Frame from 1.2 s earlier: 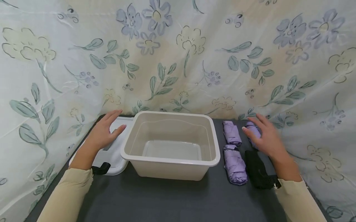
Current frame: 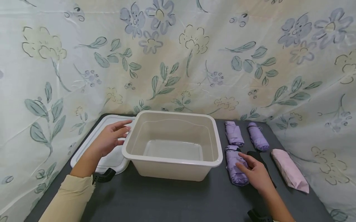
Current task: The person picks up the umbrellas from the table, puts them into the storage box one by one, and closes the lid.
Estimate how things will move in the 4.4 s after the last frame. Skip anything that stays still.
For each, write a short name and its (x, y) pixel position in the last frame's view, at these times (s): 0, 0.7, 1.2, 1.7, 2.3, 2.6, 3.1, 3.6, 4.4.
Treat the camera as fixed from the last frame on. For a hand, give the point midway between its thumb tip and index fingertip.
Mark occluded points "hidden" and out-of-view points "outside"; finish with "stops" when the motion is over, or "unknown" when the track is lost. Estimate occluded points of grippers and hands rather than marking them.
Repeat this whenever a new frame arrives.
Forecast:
purple folded umbrella: (236, 166) (236, 166) (236, 166) (234, 165) (233, 164) (232, 164) (231, 164) (229, 163) (235, 152)
right hand: (238, 158) (237, 161) (237, 162) (234, 162) (231, 160) (229, 160) (227, 159) (225, 158) (232, 144)

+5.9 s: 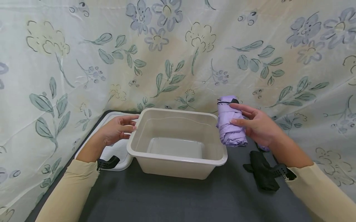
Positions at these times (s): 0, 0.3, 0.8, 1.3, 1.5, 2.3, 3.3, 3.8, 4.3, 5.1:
purple folded umbrella: (231, 121) (221, 119) (203, 118) (189, 124) (185, 128) (172, 138) (162, 145) (157, 147) (155, 147) (154, 147)
right hand: (232, 112) (222, 110) (202, 110) (185, 117) (181, 122) (168, 133) (158, 143) (154, 144) (152, 147) (157, 152)

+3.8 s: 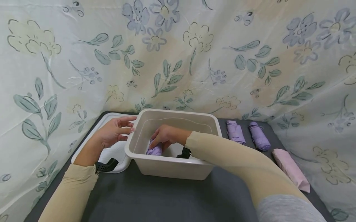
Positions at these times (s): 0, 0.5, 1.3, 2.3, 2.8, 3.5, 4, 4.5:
right hand: (151, 145) (150, 147) (155, 153) (157, 141) (165, 133) (187, 122) (212, 121) (235, 128)

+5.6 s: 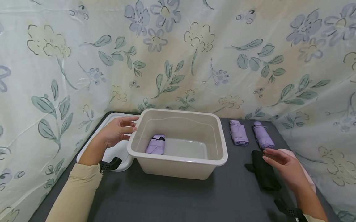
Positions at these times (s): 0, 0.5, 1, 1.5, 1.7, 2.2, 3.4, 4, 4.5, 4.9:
black folded umbrella: (265, 170) (265, 170) (265, 170) (264, 170) (264, 171) (262, 171) (260, 168) (253, 166) (249, 159) (247, 153)
right hand: (267, 154) (266, 161) (266, 165) (264, 165) (263, 165) (259, 165) (259, 161) (252, 159) (250, 151) (250, 146)

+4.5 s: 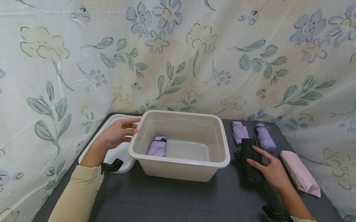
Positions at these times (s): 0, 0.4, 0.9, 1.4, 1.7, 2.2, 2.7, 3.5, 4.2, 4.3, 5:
black folded umbrella: (252, 160) (250, 154) (249, 149) (248, 144) (247, 141) (246, 133) (239, 127) (223, 125) (206, 123) (203, 124) (188, 132)
right hand: (252, 152) (252, 148) (251, 144) (251, 137) (249, 134) (247, 126) (240, 120) (222, 117) (204, 116) (200, 117) (183, 125)

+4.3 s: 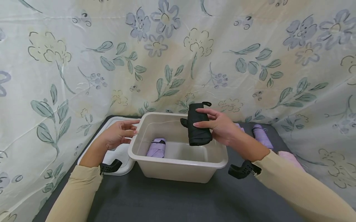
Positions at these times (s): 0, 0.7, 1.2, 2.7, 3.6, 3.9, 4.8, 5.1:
black folded umbrella: (199, 125) (184, 133) (178, 137) (164, 145) (163, 146) (163, 147) (167, 150) (167, 150)
right hand: (197, 117) (180, 126) (173, 132) (162, 141) (161, 144) stops

